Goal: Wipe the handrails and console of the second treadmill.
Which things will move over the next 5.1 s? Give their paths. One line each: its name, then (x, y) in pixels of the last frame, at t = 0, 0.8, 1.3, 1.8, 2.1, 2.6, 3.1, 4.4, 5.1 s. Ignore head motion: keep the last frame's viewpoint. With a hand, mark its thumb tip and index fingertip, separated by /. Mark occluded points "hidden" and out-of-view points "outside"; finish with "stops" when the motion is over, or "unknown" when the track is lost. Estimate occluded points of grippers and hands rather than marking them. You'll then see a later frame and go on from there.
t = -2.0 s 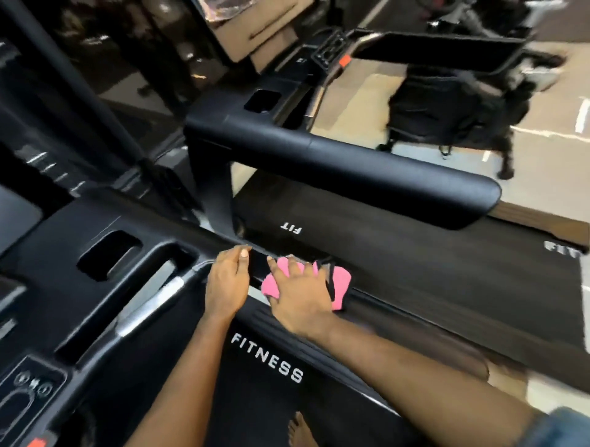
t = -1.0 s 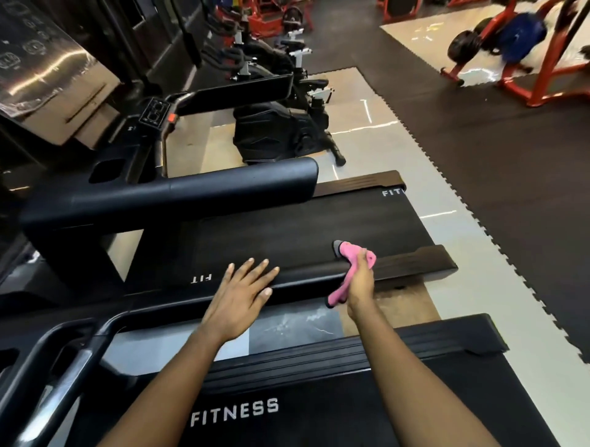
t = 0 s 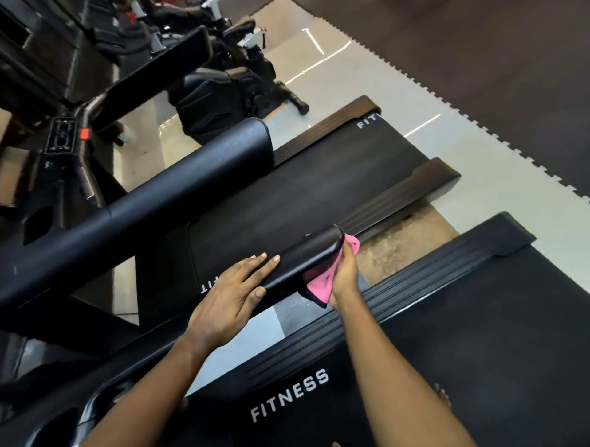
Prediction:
pink and grey cleaning cloth: (327, 275) (304, 298) (283, 305) (253, 327) (266, 367) (263, 320) (240, 331) (119, 410) (198, 332)
left hand: (261, 284)/(273, 257) (256, 286)/(273, 260) (195, 308)/(208, 284) (157, 331)/(171, 305) (154, 332)/(169, 308) (156, 332)/(170, 308) (157, 331)/(170, 306) (70, 413)/(61, 387) (68, 419)/(65, 387)
right hand: (332, 232)/(323, 239) (328, 279)/(307, 267) (307, 288)/(287, 275) (276, 295)/(254, 291) (251, 323)/(267, 325) (287, 297)/(266, 286) (270, 303)/(242, 291) (114, 399)/(133, 374) (173, 363)/(164, 328)

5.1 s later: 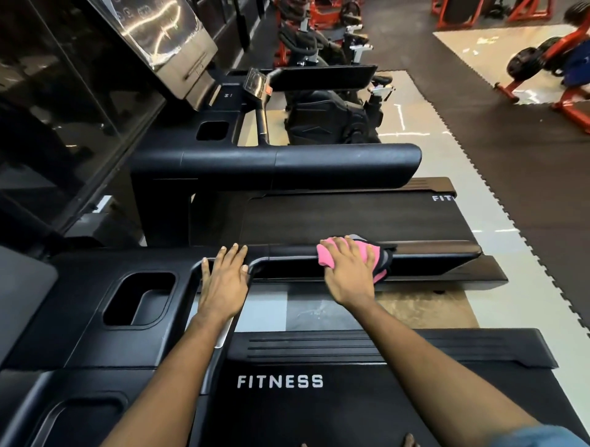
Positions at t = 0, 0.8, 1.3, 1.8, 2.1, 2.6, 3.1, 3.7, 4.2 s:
pink and grey cleaning cloth: (356, 257) (516, 230) (577, 175) (521, 122) (479, 107) (407, 93) (376, 107) (393, 139) (382, 155)
left hand: (241, 264)/(241, 244) (401, 212)/(405, 201) (482, 159)/(478, 153) (456, 117)/(453, 117) (428, 105)/(424, 105) (388, 96)/(381, 98) (378, 128)/(371, 130) (437, 150)/(429, 155) (440, 151)/(433, 158)
right hand: (329, 269)/(324, 243) (545, 198)/(525, 198) outside/(584, 143) (527, 98)/(516, 99) (482, 85)/(472, 90) (400, 78)/(395, 82) (371, 90)/(357, 106) (418, 138)/(412, 151) (416, 160)/(404, 173)

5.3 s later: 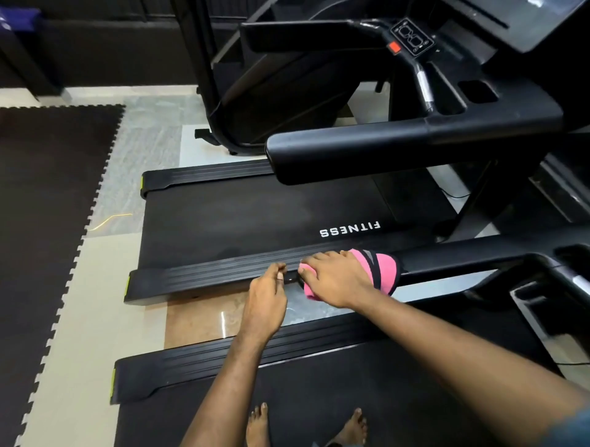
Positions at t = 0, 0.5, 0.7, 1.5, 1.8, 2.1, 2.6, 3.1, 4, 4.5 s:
pink and grey cleaning cloth: (355, 273) (361, 273) (377, 274) (399, 270) (399, 266) (450, 262) (423, 269) (394, 270) (429, 255) (432, 254)
left hand: (278, 272)/(285, 264) (292, 261)/(296, 257) (316, 253)/(315, 264) (324, 246)/(314, 268) (324, 246)/(315, 271) (324, 245)/(317, 267) (325, 246)/(319, 262) (326, 246)/(319, 259) (432, 219)/(413, 220) (390, 225)/(401, 225)
right hand: (304, 267)/(308, 269) (316, 275)/(313, 266) (333, 276)/(334, 257) (356, 254)/(355, 257) (358, 250)/(360, 259) (426, 244)/(417, 248) (407, 258)/(398, 253) (355, 247)/(366, 246) (461, 217)/(468, 201) (462, 240)/(458, 235)

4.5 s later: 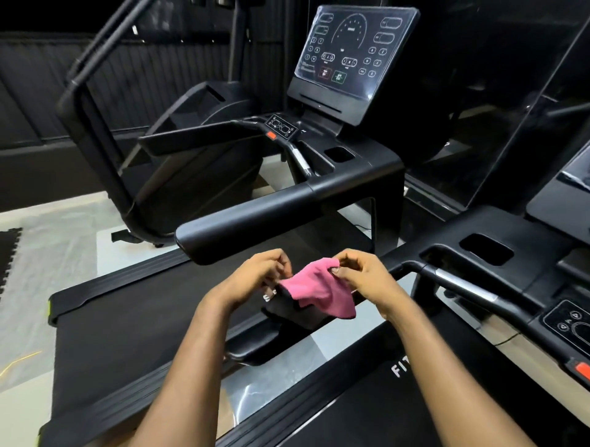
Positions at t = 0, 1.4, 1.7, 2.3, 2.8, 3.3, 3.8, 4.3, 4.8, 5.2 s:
pink and grey cleaning cloth: (316, 290) (323, 308) (334, 301) (364, 283) (389, 266) (383, 268) (395, 263) (378, 265) (364, 281) (309, 315)
left hand: (276, 277)/(288, 274) (264, 305)/(265, 316) (261, 305)/(263, 316) (267, 305)/(267, 318) (298, 289)/(295, 303) (298, 289)/(295, 305) (298, 291)/(295, 304) (297, 287)/(297, 302) (294, 284)/(300, 294) (233, 286)/(246, 293)
right hand: (335, 272)/(329, 269) (311, 281)/(326, 281) (313, 287)/(322, 281) (340, 275)/(337, 280) (365, 254)/(366, 262) (360, 256)/(362, 262) (381, 246)/(383, 258) (357, 260)/(358, 263) (342, 268)/(344, 276) (274, 306)/(277, 307)

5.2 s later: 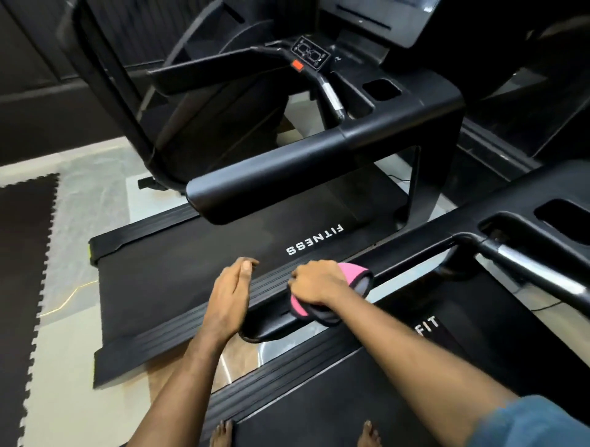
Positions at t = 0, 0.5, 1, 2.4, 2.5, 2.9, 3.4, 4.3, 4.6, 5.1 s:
pink and grey cleaning cloth: (334, 291) (272, 317) (284, 329) (351, 292) (348, 291) (376, 274) (405, 259) (381, 285) (300, 329) (248, 345)
left hand: (245, 261)/(261, 267) (274, 270)/(282, 290) (285, 278)/(291, 291) (301, 267)/(315, 283) (320, 261)/(335, 272) (336, 268)/(344, 275) (336, 269)/(343, 277) (336, 267)/(343, 278) (328, 264)/(339, 273) (244, 268)/(271, 275)
right hand: (294, 279)/(297, 278) (284, 311)/(308, 297) (308, 320)/(325, 313) (373, 277)/(386, 283) (371, 273)/(382, 277) (401, 263)/(405, 262) (430, 246)/(435, 251) (409, 272)/(394, 265) (327, 316)/(322, 303) (287, 328)/(286, 318)

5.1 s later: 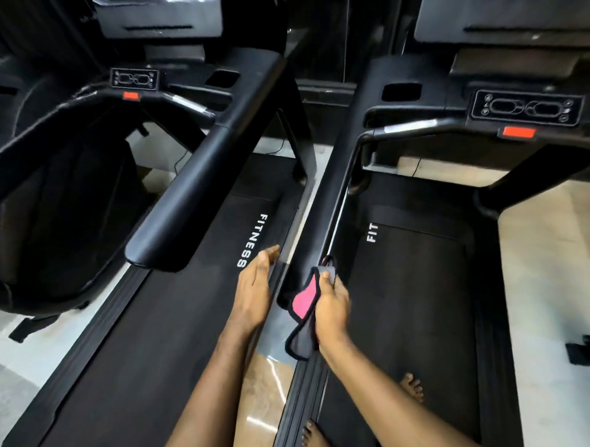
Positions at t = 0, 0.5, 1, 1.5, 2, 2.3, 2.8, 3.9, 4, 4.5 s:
pink and grey cleaning cloth: (306, 308) (291, 286) (186, 252) (174, 304) (184, 324) (198, 310) (183, 297) (285, 281) (285, 281) (294, 247)
left hand: (262, 250)/(279, 247) (272, 252)/(265, 256) (151, 240)/(161, 223) (117, 293)/(130, 301) (162, 301)/(151, 294) (168, 313)/(165, 296) (186, 272)/(181, 276) (290, 248)/(301, 257) (288, 256)/(297, 254) (299, 243)/(303, 229)
right hand: (322, 269)/(314, 267) (318, 242)/(312, 247) (222, 232)/(228, 254) (199, 275)/(192, 267) (208, 297)/(214, 289) (225, 274)/(219, 275) (285, 224)/(279, 223) (326, 243)/(326, 248) (327, 244)/(335, 233) (326, 246)/(335, 227)

